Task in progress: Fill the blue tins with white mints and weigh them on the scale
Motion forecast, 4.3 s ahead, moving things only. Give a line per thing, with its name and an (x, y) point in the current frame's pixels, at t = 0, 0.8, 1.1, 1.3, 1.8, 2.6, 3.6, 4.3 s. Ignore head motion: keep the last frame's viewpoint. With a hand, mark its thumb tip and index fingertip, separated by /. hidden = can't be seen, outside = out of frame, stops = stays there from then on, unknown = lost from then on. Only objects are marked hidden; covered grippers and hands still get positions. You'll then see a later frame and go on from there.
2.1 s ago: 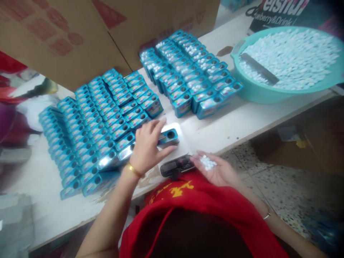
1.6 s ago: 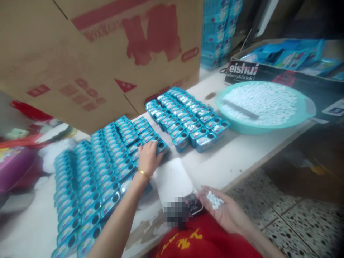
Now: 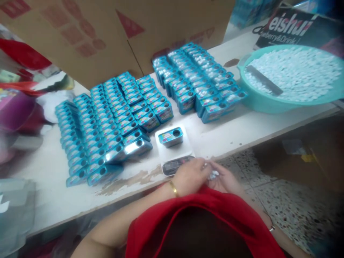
blue mint tin: (171, 137) (171, 137) (171, 137) (176, 140) (172, 136) (168, 133) (177, 140) (171, 136)
handful of white mints: (214, 174) (211, 169) (198, 159) (196, 155) (195, 149) (209, 153) (200, 155) (200, 150)
left hand: (208, 174)/(210, 169) (209, 169)/(208, 171) (177, 148)/(164, 129) (172, 145)/(171, 133) (169, 146)/(177, 142) (162, 138)/(152, 122) (172, 145)/(173, 133) (170, 143)/(167, 132)
right hand: (206, 162)/(198, 158) (202, 159)/(196, 155) (196, 151)/(191, 148) (194, 146)/(190, 143) (192, 139)/(189, 135) (208, 146)/(203, 142) (199, 147)/(195, 143) (200, 143)/(196, 140)

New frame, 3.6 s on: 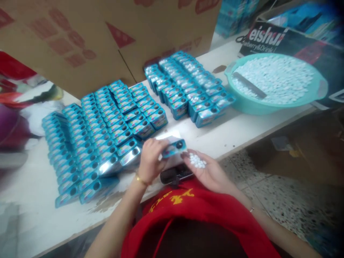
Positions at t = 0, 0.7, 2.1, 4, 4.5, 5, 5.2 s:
blue mint tin: (174, 148) (167, 144) (167, 142) (129, 79) (135, 82) stops
blue mint tin: (179, 107) (179, 107) (179, 107) (179, 107) (176, 104) (171, 136) (170, 141)
handful of white mints: (197, 161) (196, 156) (202, 158) hidden (209, 151) (214, 163) (215, 166)
left hand: (169, 153)/(169, 142) (166, 151)/(163, 141) (170, 154)/(171, 142) (134, 79)/(132, 76) (183, 107)/(184, 104) (176, 139)/(171, 141) (176, 146)/(173, 140)

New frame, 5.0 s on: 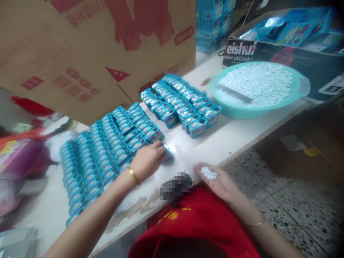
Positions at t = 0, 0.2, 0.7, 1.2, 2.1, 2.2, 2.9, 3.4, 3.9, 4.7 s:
blue mint tin: (165, 151) (164, 156) (178, 144) (178, 144) (178, 144) (178, 144) (178, 144) (178, 144) (145, 145) hidden
handful of white mints: (209, 173) (210, 177) (210, 178) (212, 177) (200, 159) (201, 159) (224, 163) (214, 168) (209, 167) (209, 162)
white digital scale: (173, 172) (173, 172) (172, 169) (182, 160) stops
left hand: (167, 154)/(163, 157) (166, 161)/(164, 155) (155, 183)/(161, 176) (166, 170)/(170, 165) (184, 147)/(186, 147) (181, 142)/(182, 143) (148, 151)/(147, 148) (172, 151)/(168, 140) (150, 147)/(145, 142) (170, 116)/(170, 117)
right hand: (205, 166)/(201, 163) (207, 170)/(203, 167) (207, 170)/(202, 167) (209, 169)/(201, 165) (199, 152)/(193, 147) (200, 151)/(195, 147) (223, 156)/(218, 151) (210, 161)/(206, 156) (204, 162)/(201, 157) (204, 155)/(202, 152)

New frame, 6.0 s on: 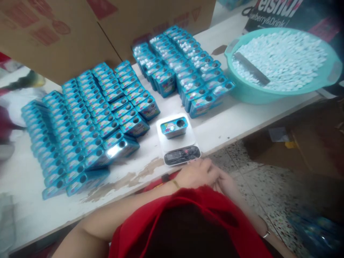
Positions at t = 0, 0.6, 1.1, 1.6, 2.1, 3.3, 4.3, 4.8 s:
blue mint tin: (167, 82) (167, 82) (167, 82) (167, 82) (167, 82) (162, 75) (175, 124) (175, 124)
handful of white mints: hidden (203, 163) (206, 161) (217, 156) (214, 154) (208, 153) (218, 159) (216, 157)
left hand: (213, 174)/(212, 171) (184, 129)/(187, 129) (172, 112)/(175, 108) (155, 134)/(158, 126) (181, 135)/(182, 117) (168, 79)/(167, 75) (158, 116)/(157, 108) (150, 133)/(152, 125)
right hand: (207, 165)/(198, 158) (201, 153)/(192, 150) (204, 152)/(197, 148) (216, 147)/(211, 142) (213, 147)/(207, 141) (204, 142)/(199, 139) (217, 150)/(210, 146) (215, 148)/(208, 144)

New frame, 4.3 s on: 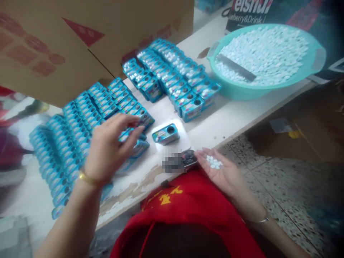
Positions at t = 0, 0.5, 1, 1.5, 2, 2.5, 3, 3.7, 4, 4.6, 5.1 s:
blue mint tin: (166, 134) (166, 134) (166, 134) (166, 134) (166, 134) (166, 134) (166, 134) (166, 134) (166, 131) (141, 119) hidden
handful of white mints: (214, 162) (211, 161) (203, 161) (194, 158) (190, 161) (191, 156) (213, 150) (213, 152) (213, 153) (211, 152) (211, 150)
left hand: (144, 131)/(144, 124) (142, 146)/(143, 139) (168, 153)/(167, 135) (169, 148)/(170, 130) (183, 162)/(188, 157) (175, 149)/(181, 145) (145, 132)/(149, 126) (157, 136)/(159, 132) (169, 135)/(166, 123) (148, 120)/(143, 112) (152, 85)/(152, 84)
right hand: (212, 153)/(205, 149) (209, 151)/(202, 148) (200, 151)/(193, 149) (191, 148)/(183, 146) (186, 148)/(178, 144) (188, 144)/(177, 141) (211, 140)/(204, 137) (210, 142)/(207, 141) (209, 142)/(206, 142) stops

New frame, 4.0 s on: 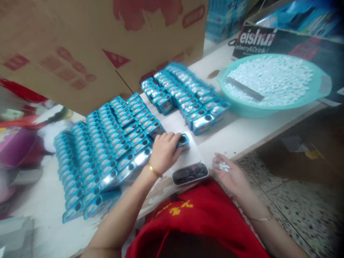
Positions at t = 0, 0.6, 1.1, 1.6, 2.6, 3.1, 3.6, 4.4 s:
blue mint tin: (180, 142) (156, 129) hidden hidden hidden hidden hidden hidden
blue mint tin: (165, 103) (165, 103) (163, 101) (180, 143) (180, 145) (180, 145) (177, 145) (180, 149)
handful of white mints: (224, 167) (222, 166) (222, 163) (223, 172) hidden hidden (205, 168) (203, 161)
left hand: (182, 146)/(179, 134) (162, 130)/(158, 123) (168, 100)/(167, 99) (183, 145)/(182, 139) (220, 196)/(220, 194) (218, 192)/(217, 191) (182, 153)/(167, 136) (177, 158)/(186, 151)
right hand: (220, 156)/(217, 155) (218, 156)/(216, 154) (219, 154)/(217, 152) (220, 163)/(218, 161) (214, 180)/(201, 176) (212, 180)/(204, 177) (204, 159)/(199, 155) (204, 152)/(200, 147)

